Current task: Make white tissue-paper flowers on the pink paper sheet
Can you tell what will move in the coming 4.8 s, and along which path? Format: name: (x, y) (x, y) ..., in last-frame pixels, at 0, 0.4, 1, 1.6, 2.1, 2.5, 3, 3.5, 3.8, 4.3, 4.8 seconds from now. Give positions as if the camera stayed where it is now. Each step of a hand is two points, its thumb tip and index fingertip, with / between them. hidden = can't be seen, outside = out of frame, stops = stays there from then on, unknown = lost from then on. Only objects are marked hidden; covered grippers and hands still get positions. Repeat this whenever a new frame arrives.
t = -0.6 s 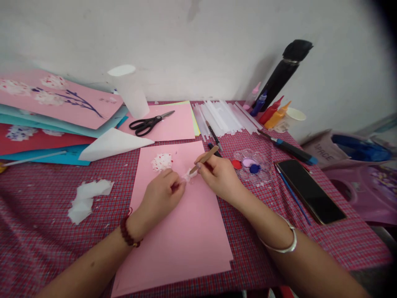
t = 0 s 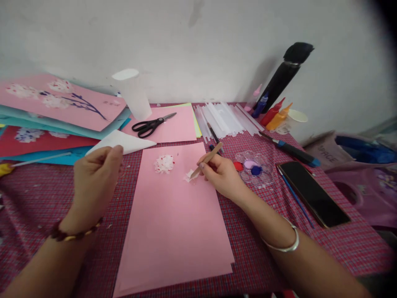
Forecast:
flat wooden stick: (207, 160) (206, 157) (221, 157) (226, 159) (215, 164) (211, 165) (220, 158) (222, 160) (225, 160) (224, 162) (221, 160)
left hand: (121, 150)/(121, 169) (75, 175)/(74, 180) (139, 204)/(143, 208) (191, 182)/(189, 186) (189, 171)/(188, 176) (173, 159)/(177, 158) (76, 197)/(78, 199) (64, 202)/(63, 206) (81, 229)/(85, 213) (72, 220)/(79, 217) (69, 219)/(75, 219)
right hand: (201, 165)/(198, 166) (202, 161)/(200, 161) (214, 158)/(214, 159) (219, 160)/(217, 160) (210, 166)/(206, 165) (206, 169)/(200, 169) (212, 161)/(212, 163) (213, 163)/(212, 163) stops

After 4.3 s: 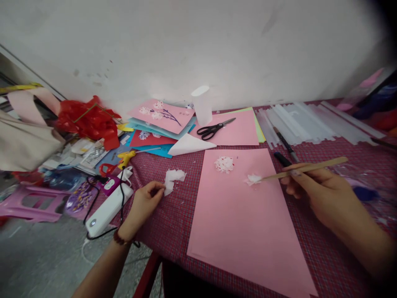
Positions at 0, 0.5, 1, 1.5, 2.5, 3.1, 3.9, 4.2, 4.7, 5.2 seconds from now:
flat wooden stick: (303, 170) (299, 168) (331, 162) (327, 162) (297, 170) (295, 168) (291, 175) (291, 173) (297, 171) (320, 166)
small white tissue piece: (168, 190) (165, 188) (255, 178) (271, 172) (258, 178) (255, 178) (255, 178) stops
left hand: (163, 190)/(165, 190) (162, 188)/(163, 191) (251, 179)/(247, 185) (269, 166)/(274, 170) (254, 169)/(262, 172) (241, 167)/(244, 171) (254, 179)/(240, 180) (252, 179)/(244, 183) (252, 174)/(249, 180) (190, 154)/(199, 156)
right hand: (288, 171)/(284, 173) (288, 171)/(284, 172) (317, 160)/(310, 161) (316, 164)/(311, 164) (289, 172)/(284, 171) (287, 169)/(283, 169) (281, 179)/(274, 176) (282, 178)/(273, 174) (289, 173)/(283, 172) (301, 166)/(298, 169)

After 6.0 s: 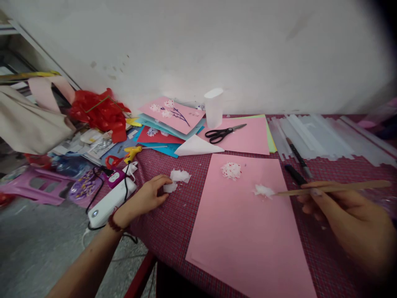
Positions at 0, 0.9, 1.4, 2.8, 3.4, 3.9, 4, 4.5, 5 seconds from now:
flat wooden stick: (329, 189) (327, 188) (323, 192) (314, 191) (295, 191) (330, 192) (319, 193) (310, 192) (310, 187)
small white tissue piece: (170, 188) (169, 186) (172, 173) (270, 195) (266, 192) stops
small white tissue piece: hidden hidden hidden hidden hidden hidden hidden (169, 184) (195, 174)
left hand: (164, 193)/(174, 186) (160, 189)/(162, 189) (170, 177)/(166, 178) (263, 197)/(265, 200) (246, 177)/(252, 176) (175, 175)/(174, 177) (173, 178)/(172, 181) (169, 192)/(170, 191) (195, 178)/(189, 180)
right hand: (309, 189)/(302, 189) (307, 187)/(301, 190) (301, 191)/(295, 189) (303, 192)/(294, 190) (289, 195)/(280, 194) (307, 189)/(300, 189) (302, 190)/(295, 189) (297, 194)/(290, 197) (299, 191)/(291, 188)

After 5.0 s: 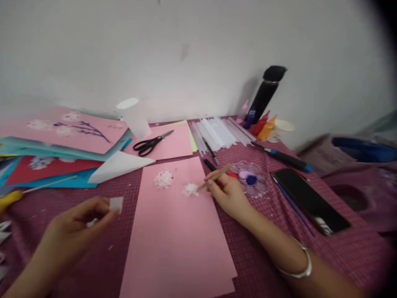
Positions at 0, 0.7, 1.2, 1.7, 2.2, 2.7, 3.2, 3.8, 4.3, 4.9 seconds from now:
flat wooden stick: (214, 176) (212, 176) (220, 178) (210, 184) (204, 186) (219, 178) (208, 181) (215, 176) (213, 176) (210, 176)
small white tissue piece: (116, 204) (193, 203) (194, 191) (193, 192) (189, 191) stops
left hand: (114, 210)/(107, 216) (188, 205)/(193, 204) (191, 191)/(189, 195) (193, 188)/(193, 193) (186, 183)/(188, 182) (182, 190)/(186, 187) (118, 190)/(119, 189) (96, 220)/(105, 213) (93, 205)/(87, 216) (120, 197)/(121, 201)
right hand: (208, 182)/(204, 181) (208, 180)/(204, 179) (212, 181)/(208, 182) (205, 188)/(199, 187) (202, 189)/(196, 192) (209, 183)/(206, 184) (206, 184)/(202, 183) (206, 181)/(204, 181) stops

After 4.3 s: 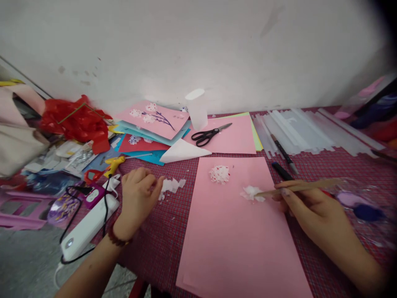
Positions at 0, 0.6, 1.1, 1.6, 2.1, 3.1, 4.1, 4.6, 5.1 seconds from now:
flat wooden stick: (296, 188) (291, 187) (295, 184) (297, 184) (297, 185) (290, 196) (304, 193) (286, 194) (288, 192)
small white tissue piece: hidden (174, 183) (259, 206) (256, 201) (255, 194) stops
left hand: (165, 180)/(161, 187) (183, 179)/(183, 182) (257, 209)/(252, 219) (254, 199)/(252, 208) (253, 198)/(246, 205) (248, 192)/(244, 201) (244, 212)/(243, 219) (234, 202)/(239, 205) (231, 212)/(241, 218)
right hand: (284, 191)/(278, 190) (284, 188)/(279, 187) (285, 184)/(281, 183) (286, 184)/(283, 185) (286, 184)/(282, 184) (281, 199)/(272, 194) (289, 196)/(283, 196) (277, 197)/(270, 200) (278, 194)/(269, 190)

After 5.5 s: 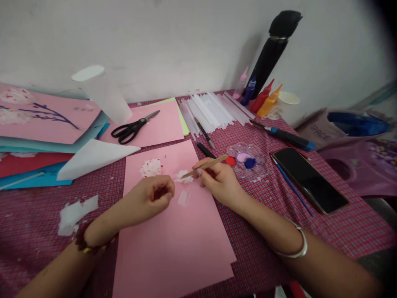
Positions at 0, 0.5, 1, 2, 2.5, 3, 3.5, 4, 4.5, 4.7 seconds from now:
flat wooden stick: (204, 167) (204, 167) (204, 166) (205, 166) (204, 176) (188, 186) (209, 172) (204, 173) stops
small white tissue piece: (184, 199) (184, 199) (188, 195) (183, 178) (184, 177) (181, 179) stops
small white tissue piece: hidden hidden hidden hidden hidden hidden (49, 220) (90, 206) (90, 186) (147, 178)
left hand: (167, 197)/(170, 203) (171, 204)/(175, 207) (176, 209)/(184, 210) (175, 181)/(177, 184) (175, 179)/(179, 181) (173, 174)/(180, 177) (53, 167)/(44, 184) (84, 218)/(97, 211) (88, 187)/(87, 189) (140, 181)/(136, 187)
right hand: (198, 171)/(193, 170) (198, 171)/(192, 169) (198, 171)/(193, 170) (200, 169)/(195, 168) (196, 181)/(189, 183) (193, 194)/(186, 195) (196, 177)/(196, 176) (193, 178)/(195, 178) stops

